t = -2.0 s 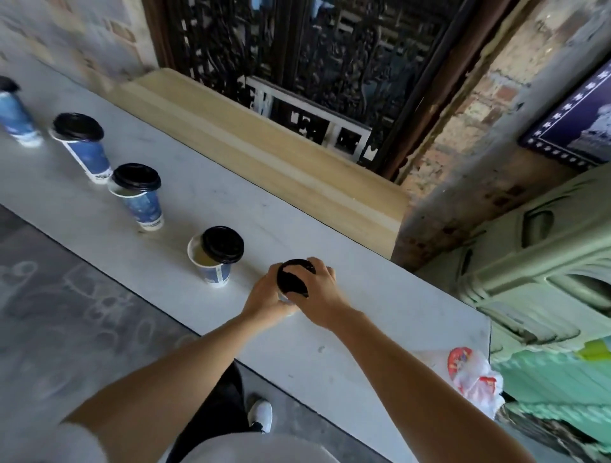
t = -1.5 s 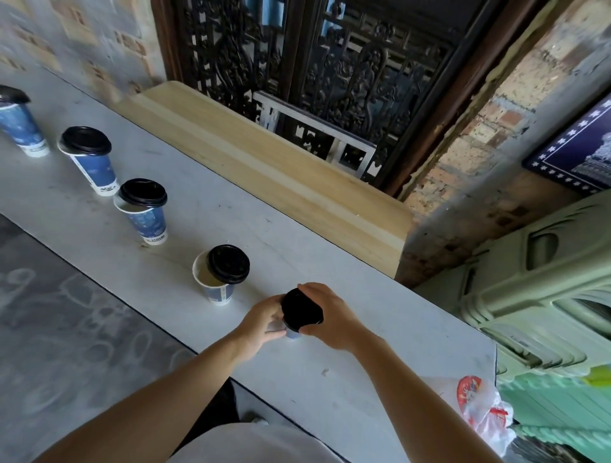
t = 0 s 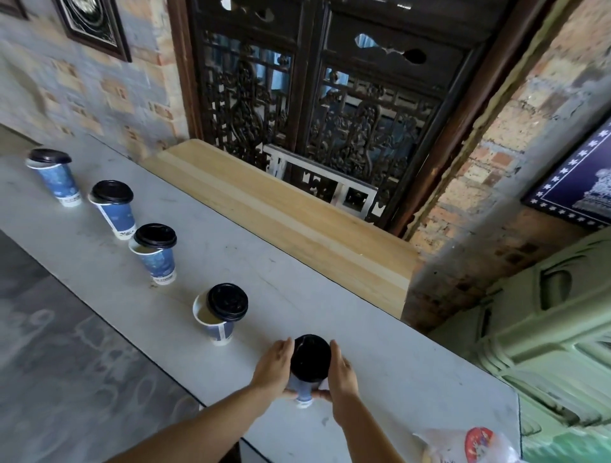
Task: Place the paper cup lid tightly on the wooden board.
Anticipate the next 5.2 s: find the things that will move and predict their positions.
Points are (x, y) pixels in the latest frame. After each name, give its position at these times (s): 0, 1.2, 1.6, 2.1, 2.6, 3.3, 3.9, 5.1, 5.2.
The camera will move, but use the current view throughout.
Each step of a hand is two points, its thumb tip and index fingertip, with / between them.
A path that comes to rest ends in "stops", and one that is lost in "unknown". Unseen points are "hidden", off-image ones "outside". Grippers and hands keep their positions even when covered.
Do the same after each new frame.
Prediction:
blue paper cup: (305, 384) (318, 369) (325, 377) (324, 375) (319, 375) (331, 377) (343, 375) (319, 355) (323, 348)
black plastic cup lid: (310, 357) (313, 342) (324, 349) (326, 359) (320, 353) (334, 354) (347, 358) (310, 315) (308, 314)
left hand: (292, 336)/(296, 349) (298, 343)/(305, 339) (305, 340)/(313, 347) (307, 344)/(312, 354) (295, 351)/(309, 366) (316, 344)/(328, 333) (335, 367)/(328, 343) (298, 351)/(299, 336) (289, 367)/(297, 334)
right hand: (331, 340)/(318, 354) (338, 325)/(325, 340) (346, 330)/(330, 338) (347, 354)/(328, 357) (346, 342)/(325, 353) (355, 349)/(347, 341) (365, 346)/(356, 357) (309, 328)/(322, 329) (306, 326)/(322, 322)

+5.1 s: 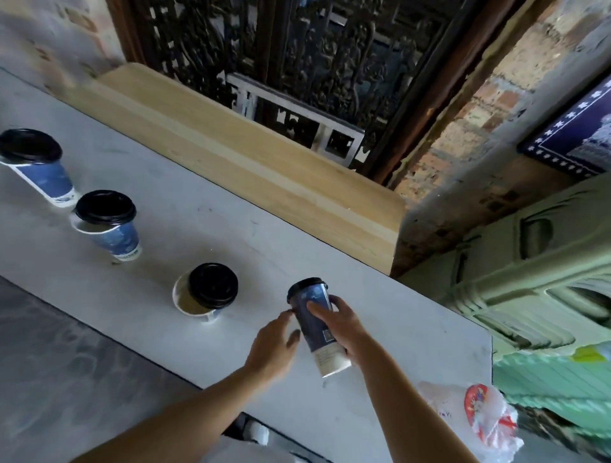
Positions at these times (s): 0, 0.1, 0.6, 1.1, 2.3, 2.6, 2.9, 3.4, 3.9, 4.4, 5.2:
blue paper cup: (320, 330) (323, 323) (371, 235) (423, 178) (415, 208) (377, 305) (348, 290) (355, 270) (340, 280) (336, 276) (317, 268)
black plastic cup lid: (307, 289) (304, 286) (332, 251) hidden (369, 261) (329, 304) (320, 283) (332, 271) (315, 278) (310, 269) (338, 245)
left hand: (297, 328)/(296, 311) (288, 342)/(292, 307) (265, 359)/(258, 340) (282, 351)/(261, 323) (284, 337)/(261, 324) (282, 343)/(260, 322) (275, 340)/(259, 320) (275, 341)/(260, 320) (276, 340)/(259, 320) (277, 340)/(260, 321) (282, 326)/(247, 308)
right hand: (309, 305)/(320, 301) (305, 303)/(319, 293) (355, 255)/(339, 231) (388, 211)/(381, 192) (380, 238)/(372, 222) (332, 298)/(353, 298) (332, 271)/(329, 295) (349, 257)/(325, 272) (335, 269)/(310, 280) (334, 268)/(308, 282) (315, 276)/(327, 255)

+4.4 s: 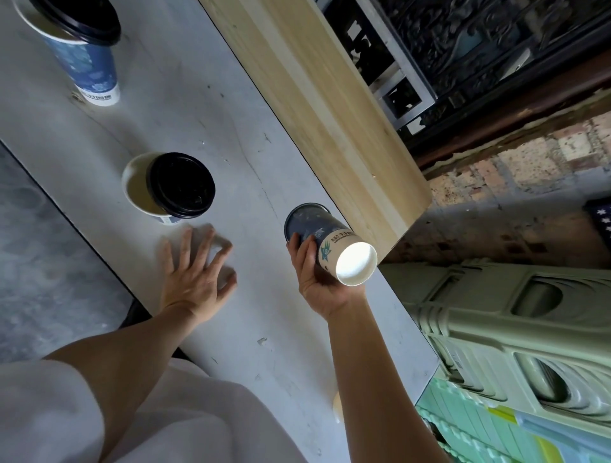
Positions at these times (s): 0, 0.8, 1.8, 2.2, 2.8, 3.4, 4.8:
blue paper cup: (330, 245) (314, 226) (360, 187) stops
black plastic cup lid: (306, 223) (352, 212) (379, 182) (376, 184) (380, 179) stops
left hand: (233, 277)/(224, 248) (245, 264)/(217, 228) (256, 236)/(218, 217) (255, 237)/(217, 217) (255, 239)/(216, 218) (257, 248)/(225, 221) (74, 179)/(92, 179)
right hand: (335, 237)/(296, 235) (307, 233)/(332, 216) (348, 195)/(381, 184) (344, 191)/(376, 185) (346, 204)/(372, 203) (263, 296)/(284, 260) (99, 256)/(151, 236)

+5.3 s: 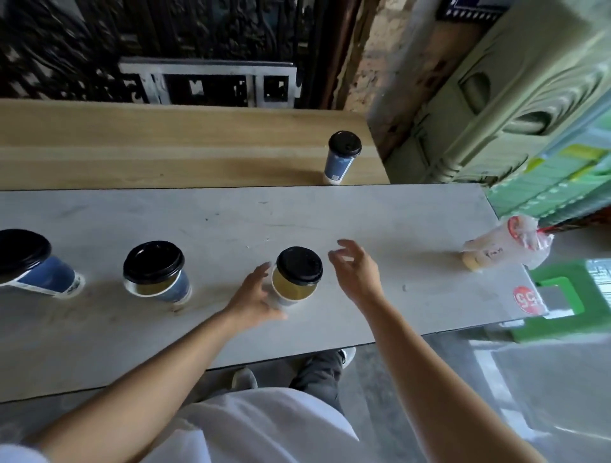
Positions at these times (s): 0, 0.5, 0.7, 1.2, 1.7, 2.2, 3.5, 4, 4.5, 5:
black plastic cup lid: (300, 265) (298, 269) (299, 267) (289, 277) (293, 277) (291, 277) (294, 282) (292, 268) (300, 275) (300, 272)
left hand: (287, 319)/(272, 269) (306, 308)/(292, 265) (306, 307)/(292, 265) (304, 308)/(290, 266) (306, 307)/(292, 263) (304, 304)/(292, 261) (268, 267)/(281, 270) (267, 268)/(280, 266) (275, 258)/(279, 267) (277, 254)/(296, 243)
right hand: (332, 251)/(338, 240) (297, 281)/(301, 243) (296, 283)/(302, 241) (288, 297)/(289, 252) (295, 296)/(292, 257) (296, 294)/(286, 254) (317, 270)/(301, 272) (317, 274)/(307, 269) (325, 261)/(305, 263) (323, 260)/(306, 258)

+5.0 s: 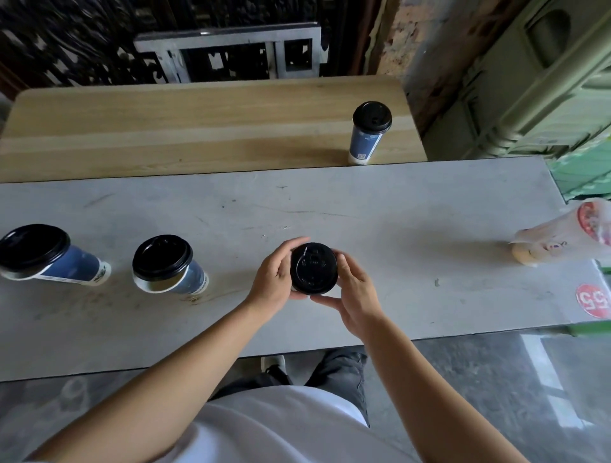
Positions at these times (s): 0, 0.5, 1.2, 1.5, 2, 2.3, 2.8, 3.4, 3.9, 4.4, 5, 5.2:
blue paper cup: (311, 278) (307, 285) (311, 277) (318, 269) (344, 277) (343, 249) (330, 196) (328, 110) (320, 153) (328, 167) stops
black plastic cup lid: (313, 268) (310, 275) (309, 266) (319, 257) (329, 253) (319, 228) (300, 217) (307, 158) (297, 199) (305, 212) stops
left hand: (287, 249)/(308, 237) (289, 249)/(289, 256) (285, 261)/(305, 244) (288, 253)/(305, 240) (296, 264)/(304, 251) (284, 258)/(282, 249) (301, 279)/(273, 269) (296, 278)/(269, 270) stops
right hand: (339, 255)/(320, 252) (339, 261)/(320, 259) (338, 255)/(321, 256) (337, 242)/(317, 247) (334, 301)/(324, 244) (337, 271)/(328, 221) (342, 212)/(307, 191) (327, 127)/(308, 124) (319, 161)/(300, 167) (337, 173)/(313, 181) stops

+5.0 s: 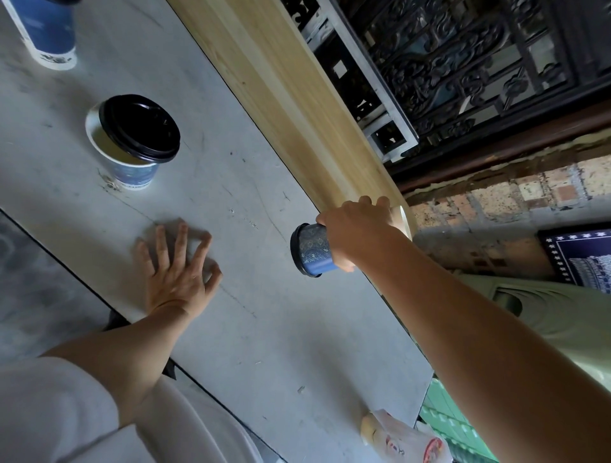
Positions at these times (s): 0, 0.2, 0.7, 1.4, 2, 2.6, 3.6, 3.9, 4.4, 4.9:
blue paper cup: (352, 240) (352, 240) (337, 257) (344, 172) (336, 188) stops
black plastic cup lid: (302, 250) (301, 250) (292, 268) (363, 142) (355, 179) stops
left hand: (216, 272)/(204, 237) (216, 271)/(204, 237) (215, 272)/(203, 236) (227, 246)/(191, 224) (226, 242)/(190, 224) (225, 247)/(193, 225) (85, 213)/(93, 202) (50, 157)/(66, 138) (82, 167)/(140, 116) (115, 171)/(154, 133)
right hand: (351, 248)/(329, 230) (349, 245)/(328, 229) (329, 262)/(316, 248) (324, 170)/(353, 168) (321, 188)/(349, 186) (275, 285)/(284, 261) (203, 299)/(228, 292) (169, 237)/(196, 239) (130, 227)/(153, 219) (121, 116)/(176, 99)

